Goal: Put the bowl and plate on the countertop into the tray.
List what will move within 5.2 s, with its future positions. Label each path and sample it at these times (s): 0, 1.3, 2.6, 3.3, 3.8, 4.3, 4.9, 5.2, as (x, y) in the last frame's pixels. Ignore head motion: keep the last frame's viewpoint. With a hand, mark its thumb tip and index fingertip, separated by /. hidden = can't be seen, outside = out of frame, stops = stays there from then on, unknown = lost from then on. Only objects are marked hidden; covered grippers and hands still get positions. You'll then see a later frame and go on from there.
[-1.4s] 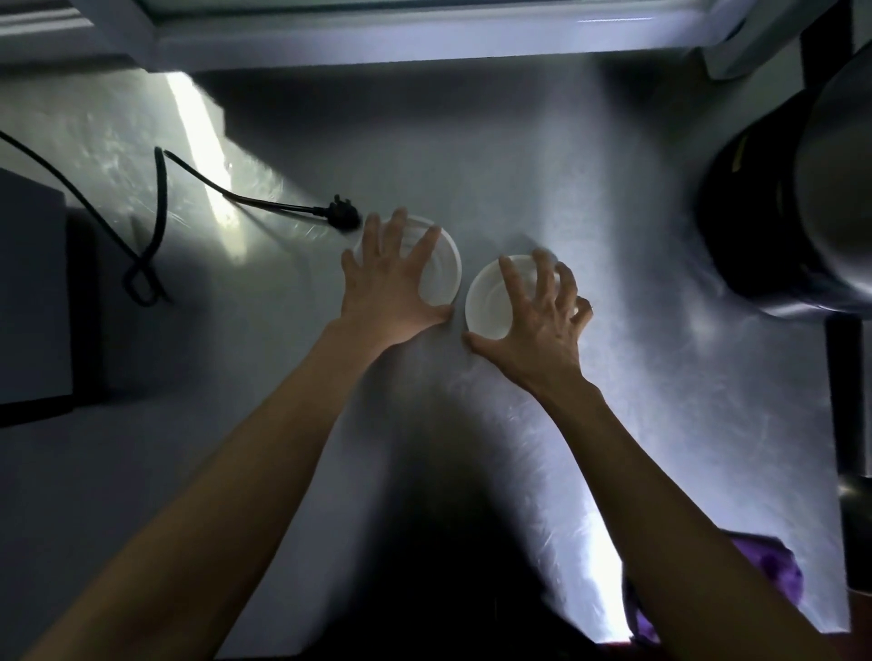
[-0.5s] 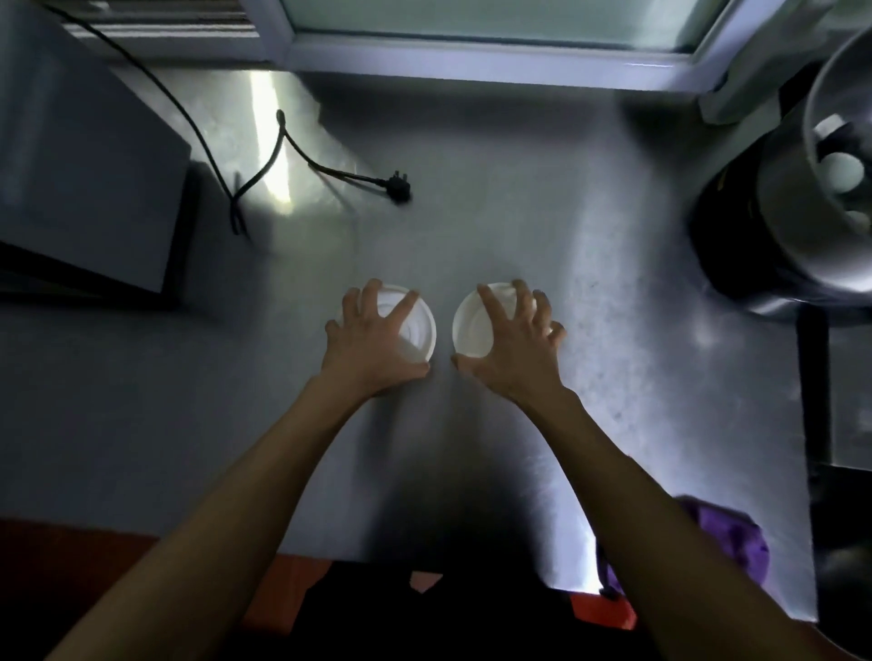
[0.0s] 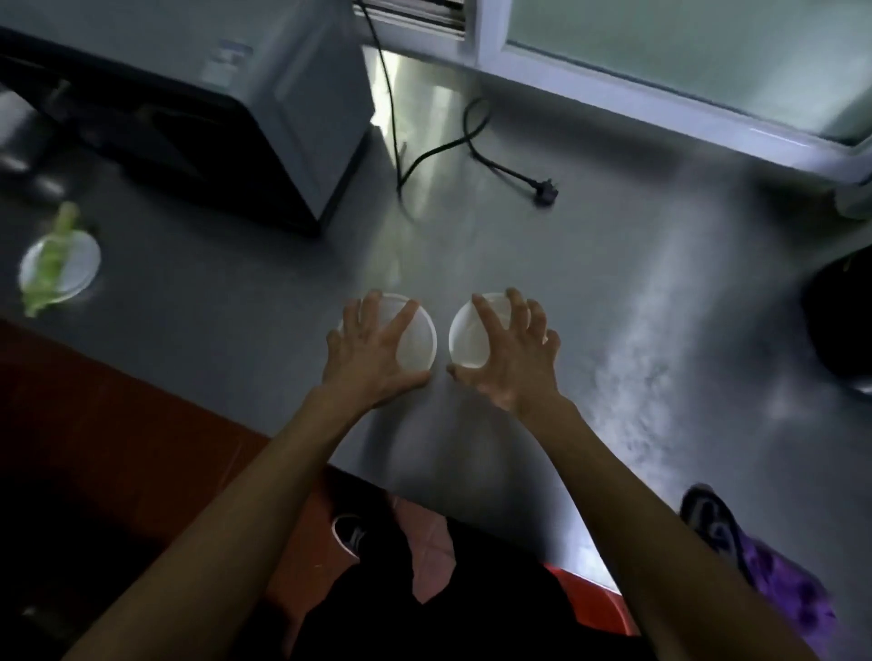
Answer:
small white plate: (392, 338) outside outside outside outside outside outside outside
small white plate: (490, 335) (91, 325) outside outside (1, 101) (36, 125) stops
left hand: (429, 375)/(410, 301) (25, 408)/outside outside outside outside outside outside outside
right hand: (449, 369)/(481, 297) (34, 382)/(22, 299) outside outside outside outside outside/(2, 77) outside

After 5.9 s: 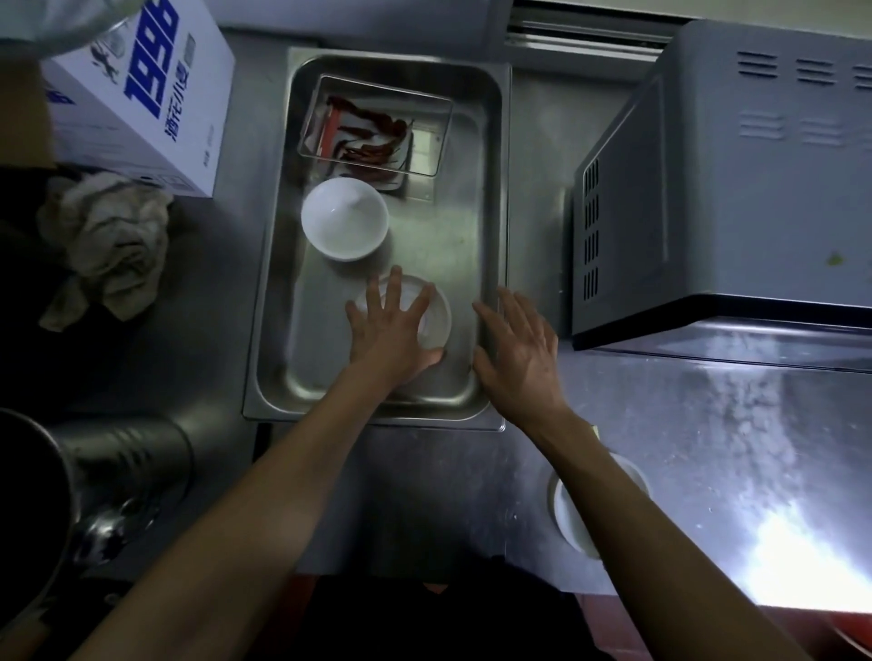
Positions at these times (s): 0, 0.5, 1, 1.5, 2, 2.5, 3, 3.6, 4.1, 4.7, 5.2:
small white plate: (597, 506) (597, 506) (597, 506) (597, 506) (597, 506) (597, 506) (601, 500) (599, 496) (606, 497) (507, 480) (396, 384)
green vegetable stalk: (611, 534) (611, 534) (611, 534) (611, 534) (606, 493) (610, 496) (675, 517) (711, 541) (727, 530) (637, 496) (498, 395)
left hand: (443, 356)/(428, 284) (447, 359)/(431, 303) (493, 404)/(484, 344) (596, 528)/(593, 477) (559, 542)/(558, 494) (560, 528)/(561, 484) (604, 546)/(614, 485) (622, 565)/(652, 483) (638, 571)/(660, 479) (545, 554)/(551, 451) (443, 439)/(422, 344)
right hand: (483, 352)/(483, 306) (476, 380)/(487, 336) (550, 438)/(565, 389) (630, 541)/(640, 493) (611, 521)/(605, 472) (609, 517)/(611, 465) (671, 547)/(675, 503) (699, 558)/(708, 529) (711, 550)/(723, 512) (624, 513)/(624, 472) (501, 412)/(500, 367)

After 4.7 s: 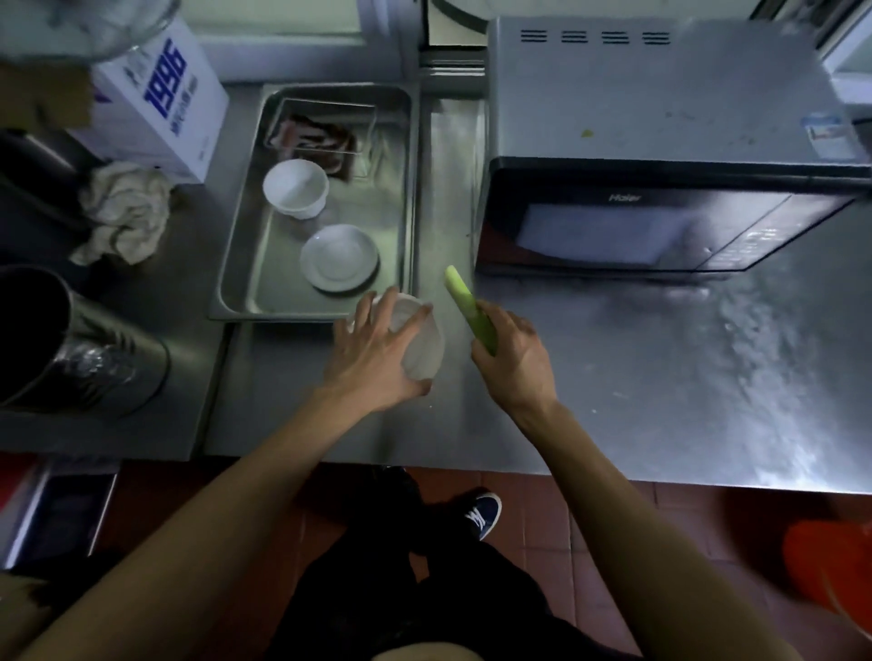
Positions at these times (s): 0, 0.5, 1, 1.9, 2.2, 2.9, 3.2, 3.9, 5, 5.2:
small white plate: (401, 339) (320, 280) (332, 257) (340, 256) (335, 256) (335, 256) (335, 256) (335, 256) hidden hidden
green vegetable stalk: (476, 312) (365, 246) (356, 205) (355, 190) (326, 203) (307, 239) (306, 238) (310, 241) hidden hidden
left hand: (429, 391)/(426, 303) (352, 313)/(334, 241) (360, 284)/(349, 220) (365, 281)/(352, 228) (321, 275)/(312, 242) (289, 275)/(284, 259) (294, 274)/(290, 250) (379, 282)/(383, 249) (860, 578)/outside outside
right hand: (482, 345)/(474, 306) (387, 277)/(383, 242) (381, 242)/(381, 210) (371, 223)/(375, 200) (350, 238)/(342, 205) (338, 260)/(325, 244) (335, 262)/(327, 242) (427, 286)/(434, 268) outside outside

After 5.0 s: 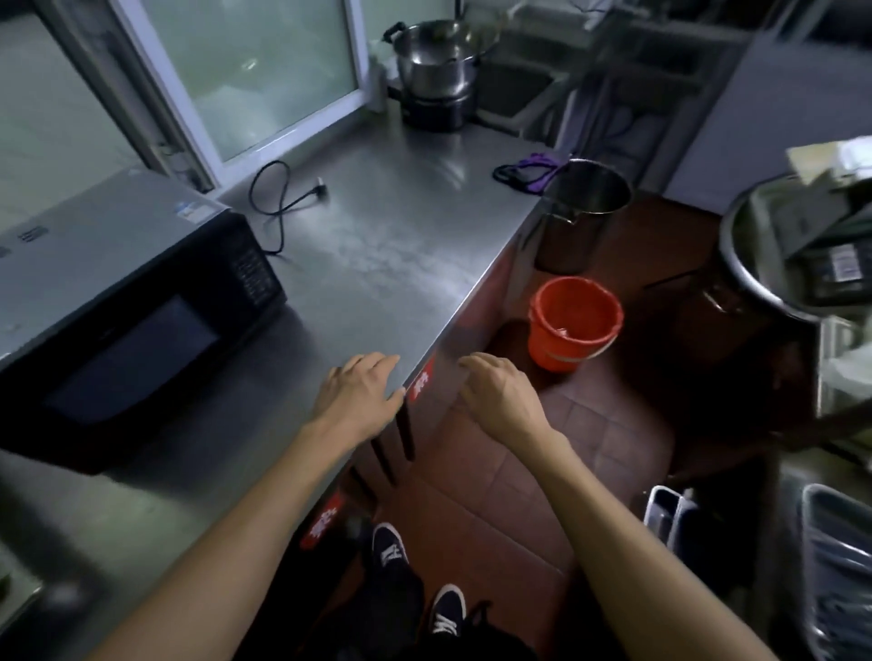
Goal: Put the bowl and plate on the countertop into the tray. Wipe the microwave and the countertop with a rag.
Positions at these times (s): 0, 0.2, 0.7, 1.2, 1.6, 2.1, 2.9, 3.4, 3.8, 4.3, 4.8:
purple and black rag: (529, 172) (529, 172) (529, 172) (529, 172) (529, 172) (529, 172) (532, 168) (556, 182) (557, 169) (500, 193) (430, 271)
left hand: (403, 382)/(395, 348) (447, 362)/(440, 332) (485, 274)/(481, 254) (532, 224)/(529, 208) (557, 196)/(550, 183) (535, 176)/(525, 165) (538, 188)/(524, 171) (550, 192)/(546, 175) (554, 180)/(547, 161) (503, 209)/(488, 188) (436, 296)/(414, 271)
right hand: (467, 389)/(460, 369) (495, 367)/(492, 352) (525, 283)/(526, 266) (570, 231)/(570, 220) (597, 201)/(592, 194) (572, 177)/(567, 168) (547, 177)/(535, 162) (571, 183)/(559, 168) (574, 170)/(564, 155) (518, 187)/(503, 175) (450, 257)/(432, 246)

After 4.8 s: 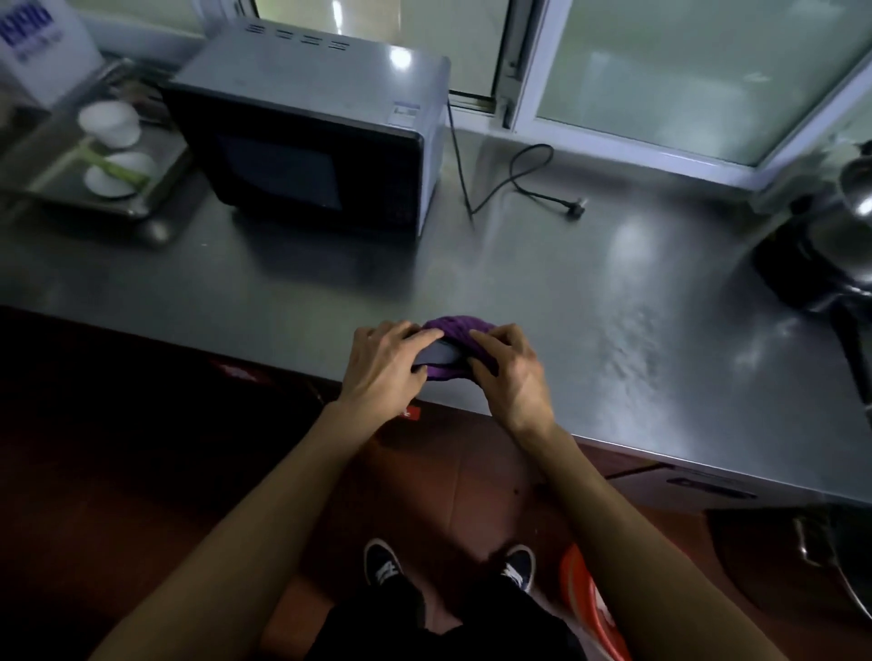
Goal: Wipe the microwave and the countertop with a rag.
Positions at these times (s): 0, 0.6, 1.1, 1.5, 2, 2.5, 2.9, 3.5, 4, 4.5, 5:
purple and black rag: (448, 348) (367, 249) (361, 140) (372, 99) (370, 96) (361, 94) (315, 79) (238, 62) (251, 60) (359, 83) (390, 101)
left hand: (418, 368)/(432, 329) (337, 267)/(348, 232) (329, 162)/(339, 125) (347, 115)/(355, 78) (333, 85)/(346, 80) (291, 88)/(298, 81) (235, 82)/(241, 76) (162, 75)/(167, 65) (187, 69)/(190, 52) (282, 94)/(287, 85) (300, 102)/(304, 102)
right hand: (475, 362)/(476, 334) (391, 257)/(393, 232) (383, 146)/(382, 125) (395, 101)/(394, 80) (354, 96)/(389, 82) (332, 101)/(367, 78) (286, 87)/(315, 68) (203, 64)/(232, 51) (221, 62)/(246, 47) (333, 82)/(357, 67) (369, 104)/(390, 84)

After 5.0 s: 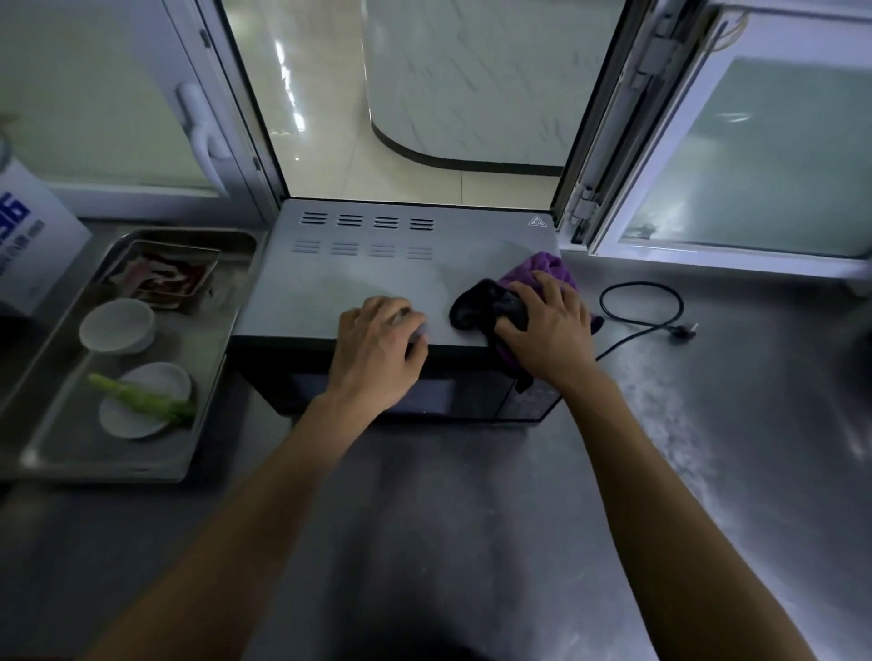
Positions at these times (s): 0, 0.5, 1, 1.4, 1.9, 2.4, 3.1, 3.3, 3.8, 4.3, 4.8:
purple and black rag: (519, 304) (432, 281) (311, 263) (299, 284) (419, 286) (524, 287) (383, 263) (327, 260) (307, 305) (439, 347) (530, 359)
left hand: (418, 337)/(416, 329) (324, 330)/(325, 325) (228, 324)/(235, 319) (226, 328)/(227, 328) (347, 331)/(345, 311) (456, 335)/(451, 319) (292, 316)/(295, 312) (232, 310)/(238, 299) (235, 306)/(244, 294) (351, 343)/(366, 324) (407, 350)/(420, 337)
right hand: (500, 318)/(515, 282) (405, 297)/(423, 264) (283, 278)/(304, 244) (274, 306)/(297, 271) (398, 300)/(418, 265) (505, 302)/(520, 270) (358, 272)/(378, 242) (299, 272)/(320, 241) (269, 327)/(307, 296) (414, 372)/(448, 340) (504, 378)/(565, 361)

